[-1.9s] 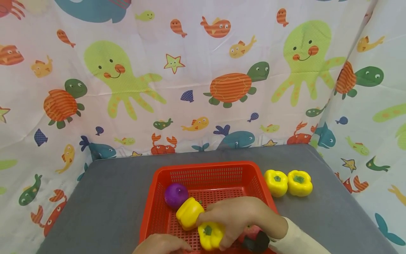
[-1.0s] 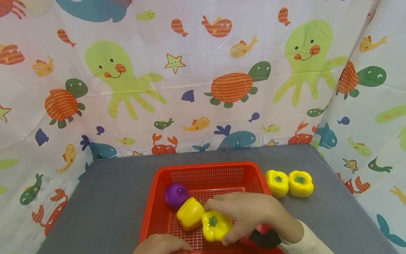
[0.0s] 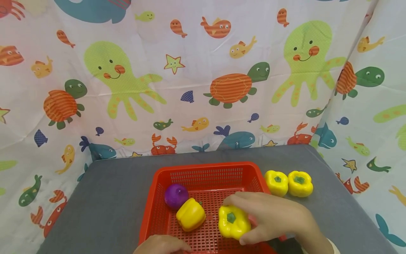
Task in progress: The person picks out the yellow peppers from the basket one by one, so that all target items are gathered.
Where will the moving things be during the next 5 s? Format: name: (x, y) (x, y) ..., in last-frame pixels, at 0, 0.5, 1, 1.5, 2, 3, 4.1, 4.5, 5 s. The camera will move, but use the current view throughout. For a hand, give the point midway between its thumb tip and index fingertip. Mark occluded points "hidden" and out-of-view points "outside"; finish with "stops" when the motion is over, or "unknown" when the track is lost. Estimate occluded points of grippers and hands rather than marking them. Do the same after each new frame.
yellow bell pepper: (234, 222) (247, 218) (264, 217) (279, 216) (293, 211) (292, 212) (287, 211) stops
right hand: (231, 223) (246, 218) (264, 214) (282, 211) (295, 205) (292, 209) (286, 208) stops

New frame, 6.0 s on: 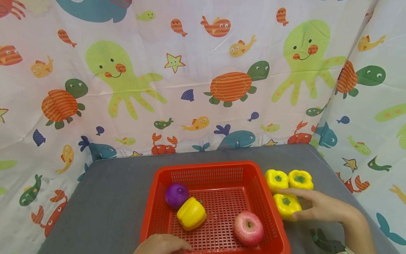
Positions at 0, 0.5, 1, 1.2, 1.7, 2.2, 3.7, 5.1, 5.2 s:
yellow bell pepper: (191, 214) (191, 214) (191, 214) (191, 214) (191, 214) (191, 214) (191, 217) (190, 223) (190, 223)
right hand: (286, 203) (286, 201) (287, 200) (287, 200) (289, 195) (268, 182) (194, 222) (190, 222) (189, 221)

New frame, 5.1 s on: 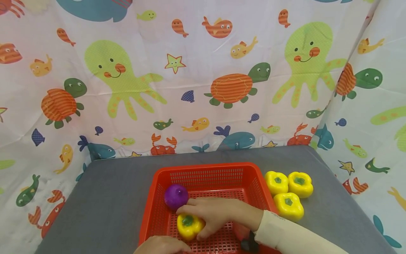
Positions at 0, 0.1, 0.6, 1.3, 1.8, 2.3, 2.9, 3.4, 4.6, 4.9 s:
yellow bell pepper: (190, 225) (190, 225) (190, 224) (192, 225) (190, 218) (192, 213) (198, 214) (198, 208) (207, 208) (210, 208)
right hand: (189, 224) (189, 223) (190, 224) (193, 224) (192, 217) (192, 212) (196, 212) (200, 210) (212, 211) (215, 212)

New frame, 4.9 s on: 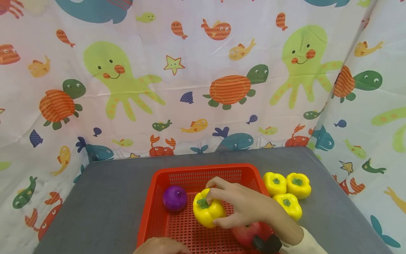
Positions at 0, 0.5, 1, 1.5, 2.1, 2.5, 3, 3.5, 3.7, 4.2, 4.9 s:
yellow bell pepper: (209, 209) (219, 209) (226, 208) (236, 209) (243, 213) (250, 211) (258, 211) (267, 208) (273, 206) (284, 201) (302, 191)
right hand: (214, 213) (223, 214) (231, 213) (240, 216) (246, 220) (253, 218) (261, 217) (270, 215) (275, 213) (287, 207) (304, 199)

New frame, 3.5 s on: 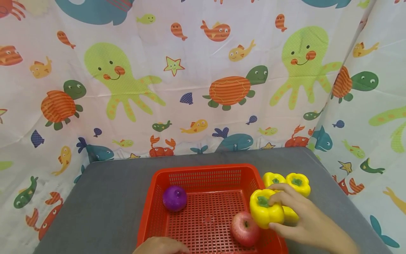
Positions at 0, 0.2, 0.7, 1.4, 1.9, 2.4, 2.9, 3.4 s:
yellow bell pepper: (266, 208) (272, 206) (283, 201) (301, 191) (311, 192) (314, 197) (316, 203) (315, 209)
right hand: (269, 215) (274, 213) (286, 207) (303, 198) (312, 198) (315, 201) (317, 206) (315, 205)

